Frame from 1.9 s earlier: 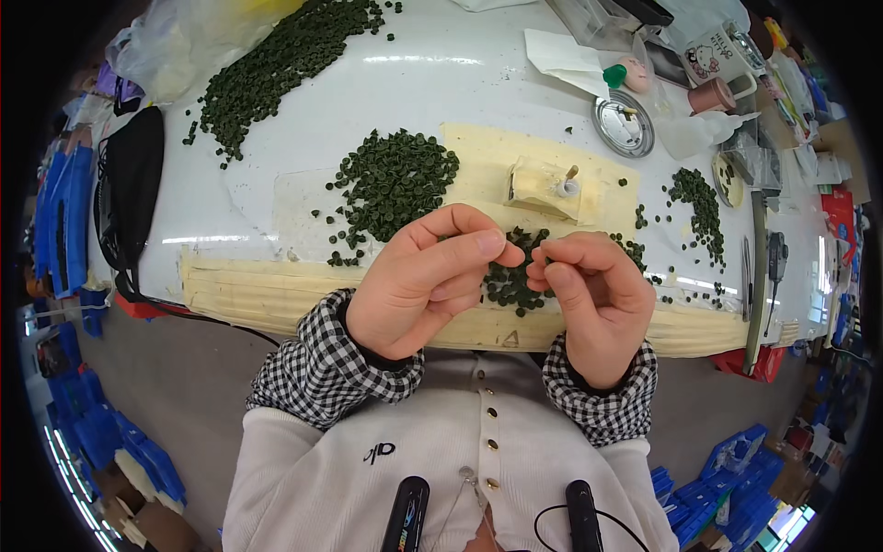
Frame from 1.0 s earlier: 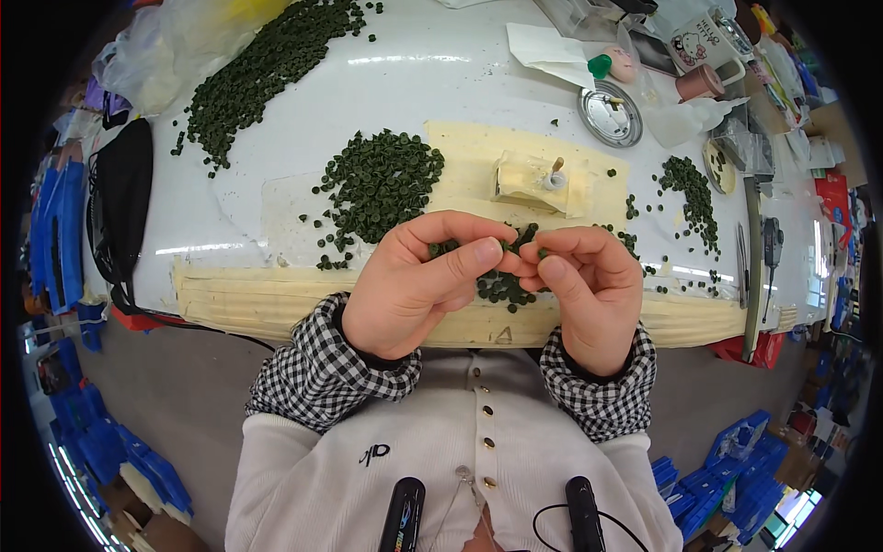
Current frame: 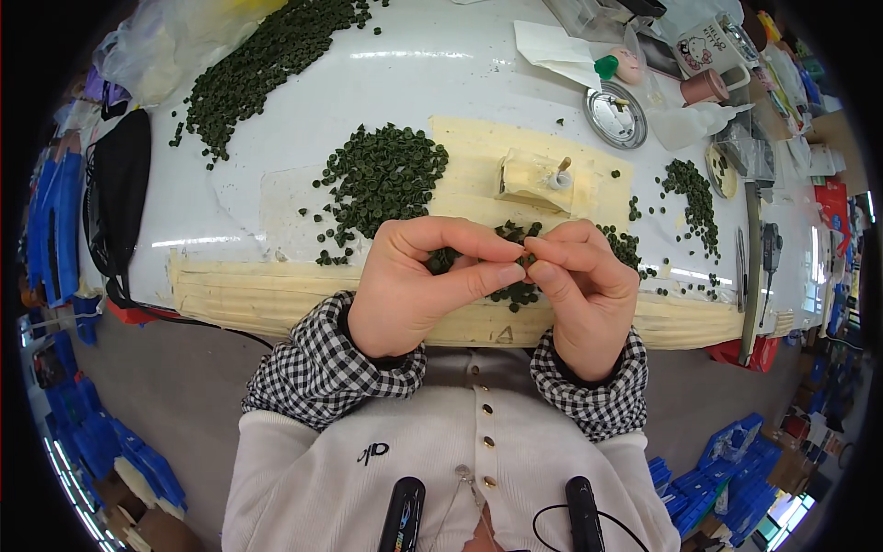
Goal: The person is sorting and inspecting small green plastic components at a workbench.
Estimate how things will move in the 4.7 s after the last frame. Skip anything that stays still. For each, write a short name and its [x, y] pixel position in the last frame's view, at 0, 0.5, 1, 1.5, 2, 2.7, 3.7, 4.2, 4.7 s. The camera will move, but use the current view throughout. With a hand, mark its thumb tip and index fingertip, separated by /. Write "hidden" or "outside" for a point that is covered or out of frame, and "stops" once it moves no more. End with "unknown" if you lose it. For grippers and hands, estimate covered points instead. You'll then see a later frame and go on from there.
needle applicator with wooden handle: [564, 166] [564, 166] [564, 166] [564, 166] [564, 166] [565, 164] [571, 236] [605, 169] [562, 166]
small green plastic component: [526, 259] [526, 259] [517, 242] [521, 252] [522, 250] [515, 247] stops
handful of green plastic components: [441, 259] [444, 257] [419, 272] [425, 273] [426, 266] [421, 263] stops
left hand: [500, 283]/[505, 257] [507, 275]/[505, 253] [488, 256]/[499, 230] [494, 263]/[506, 242] [497, 266]/[501, 244] [493, 264]/[497, 242] [499, 267]/[502, 244] [497, 267]/[503, 241] [493, 264]/[497, 234]
right hand: [529, 272]/[527, 242] [528, 277]/[527, 244] [526, 278]/[527, 245] [535, 286]/[528, 253] [534, 283]/[530, 249] [572, 175]/[586, 158] [560, 237]/[564, 223] [606, 168]/[618, 165] [559, 264]/[556, 229]

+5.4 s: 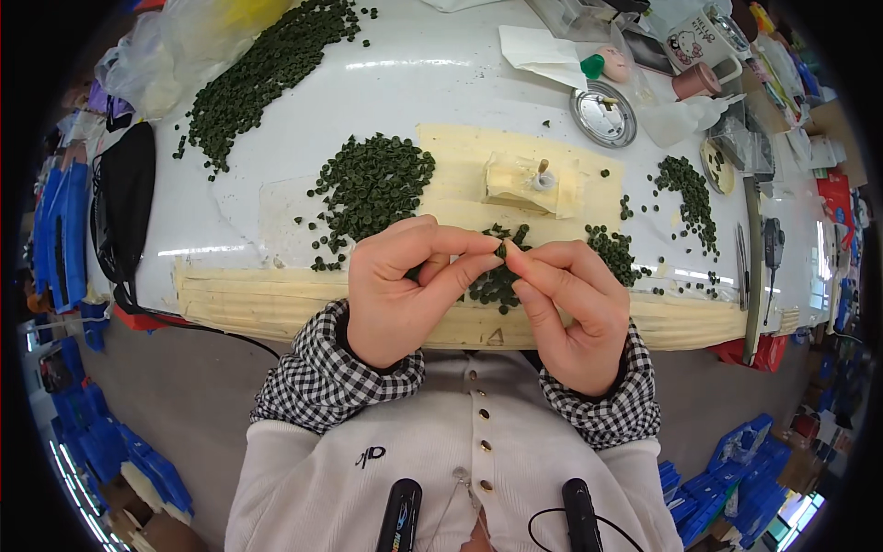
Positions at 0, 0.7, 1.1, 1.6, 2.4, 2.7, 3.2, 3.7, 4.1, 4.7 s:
small green plastic component: [501, 251] [579, 226] hidden hidden hidden hidden hidden hidden hidden hidden
small green plastic component: hidden hidden hidden hidden [490, 251] [476, 250] [471, 235] [464, 238] [464, 237] [496, 254]
handful of green plastic components: [414, 272] [403, 243] [398, 251] [412, 263] [420, 249] [418, 248] [403, 241] [405, 250] [406, 258] [408, 269]
left hand: [480, 265]/[487, 241] [412, 198]/[436, 183] [392, 197]/[434, 197] [415, 209]/[453, 199] [448, 238]/[473, 241] [449, 234]/[469, 245] [439, 224]/[452, 235] [436, 212]/[446, 244] [440, 216]/[446, 249] [477, 264]/[487, 247]
right hand: [524, 283]/[517, 249] [595, 239]/[599, 228] [587, 235]/[593, 232] [570, 263]/[572, 245] [501, 259]/[506, 243] [488, 260]/[499, 243] [484, 274]/[478, 239] [483, 276]/[470, 242] [501, 278]/[470, 238] [502, 265]/[508, 244]

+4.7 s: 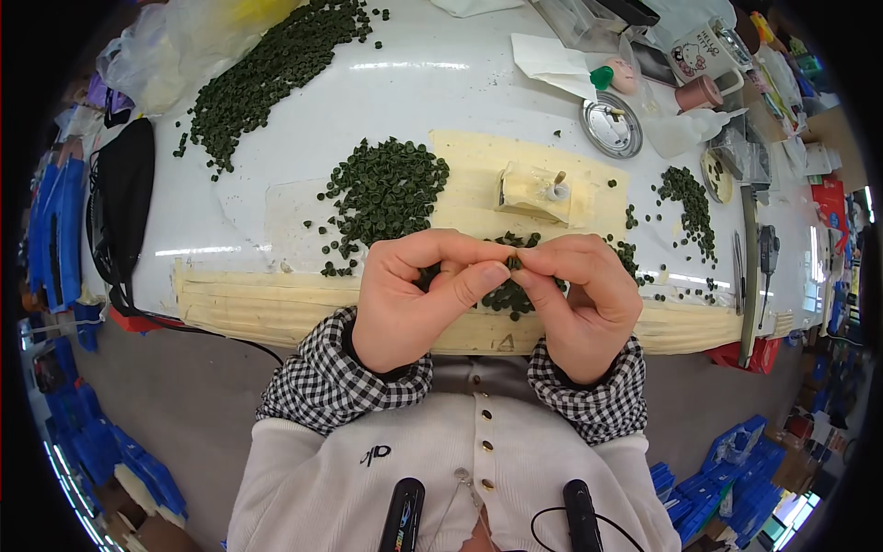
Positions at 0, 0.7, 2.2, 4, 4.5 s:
left hand: [496, 272]/[505, 255] [495, 276]/[499, 258] [491, 276]/[495, 250] [482, 266]/[485, 249] [484, 267]/[487, 247]
right hand: [518, 273]/[527, 254] [519, 284]/[523, 260] [566, 189]/[576, 173] [542, 286]/[536, 248] [525, 291]/[519, 251]

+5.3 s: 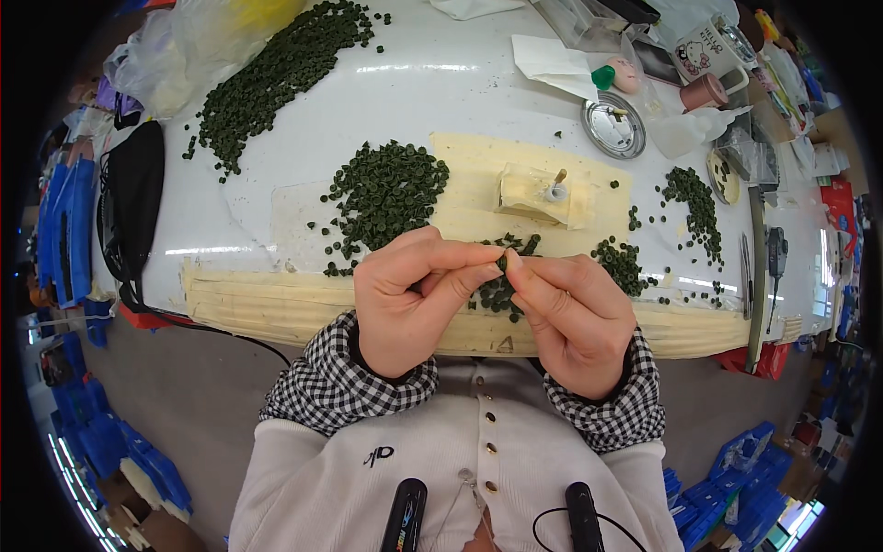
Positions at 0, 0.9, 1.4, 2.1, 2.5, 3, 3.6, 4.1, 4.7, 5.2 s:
small green plastic component: [502, 261] [614, 235] hidden hidden hidden hidden hidden hidden hidden hidden
small green plastic component: hidden hidden hidden hidden [538, 275] [532, 272] [510, 269] [509, 272] [505, 268] [504, 259]
handful of green plastic components: [415, 287] [421, 261] [418, 254] [436, 255] [446, 255] [448, 264] [440, 266] [432, 273] [430, 269] [427, 266]
left hand: [486, 273]/[491, 250] [432, 214]/[453, 204] [411, 205]/[451, 210] [437, 228]/[481, 214] [469, 256]/[496, 236] [477, 269]/[498, 252] [492, 283]/[493, 258] [493, 291]/[492, 268] [491, 281]/[491, 259] [491, 274]/[490, 249]
right hand: [527, 299]/[514, 257] [625, 239]/[632, 234] [629, 238]/[633, 230] [629, 248]/[634, 238] [549, 288]/[545, 265] [537, 284]/[529, 260] [525, 276]/[528, 261] [521, 277]/[529, 263] [518, 284]/[524, 264] [517, 293]/[516, 262]

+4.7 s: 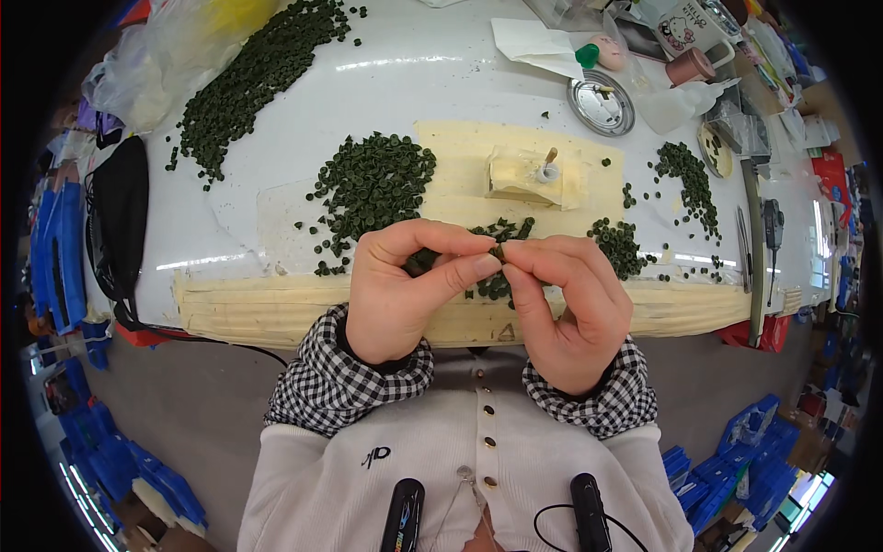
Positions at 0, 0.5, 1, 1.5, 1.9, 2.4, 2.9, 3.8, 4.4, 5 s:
needle applicator with wooden handle: [550, 156] [550, 156] [550, 156] [550, 156] [550, 156] [553, 221] [546, 225] [551, 156] stops
right hand: [513, 270]/[518, 248] [513, 279]/[510, 247] [517, 276]/[508, 245] [525, 268]/[522, 234] [561, 167]/[567, 147] [553, 216]/[556, 200] [547, 226]/[547, 208] [577, 195]/[577, 167] [521, 278]/[503, 235] [521, 280]/[504, 235]

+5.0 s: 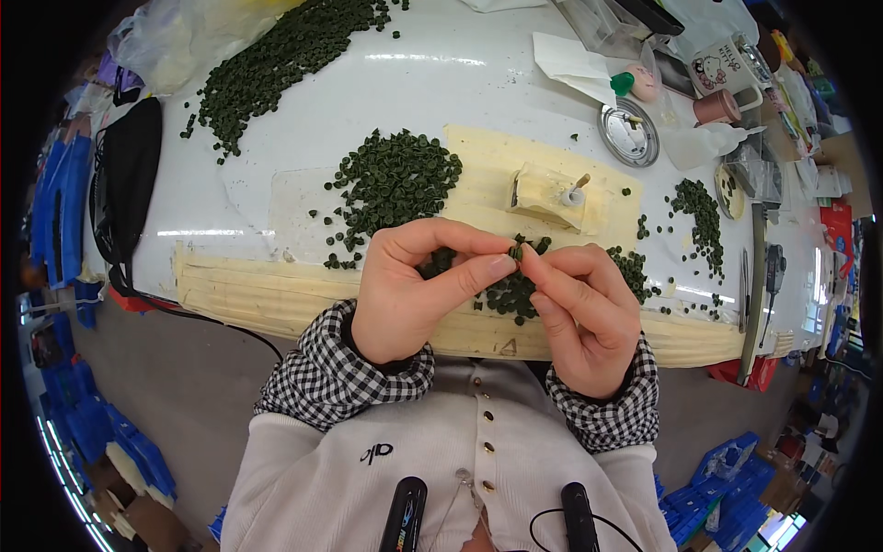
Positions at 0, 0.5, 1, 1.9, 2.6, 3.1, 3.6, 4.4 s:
small green plastic component: [516, 253] [515, 257] [517, 263] [517, 264] [516, 266] [518, 265] [519, 267] [530, 282]
handful of green plastic components: [437, 262] [438, 264] [440, 268] [438, 270] [442, 267] [440, 267] [441, 269] [452, 278]
left hand: [498, 267]/[504, 246] [498, 268]/[504, 253] [500, 275]/[506, 259] [501, 277]/[502, 257] [501, 276]/[504, 262] [501, 275]/[502, 258] [504, 280]/[505, 259] [515, 295]/[515, 277]
right hand: [533, 298]/[525, 253] [533, 298]/[522, 256] [536, 301]/[524, 262] [537, 299]/[529, 260] [535, 299]/[522, 262] [537, 301]/[528, 259] [540, 302]/[529, 260] [539, 293]/[542, 269]

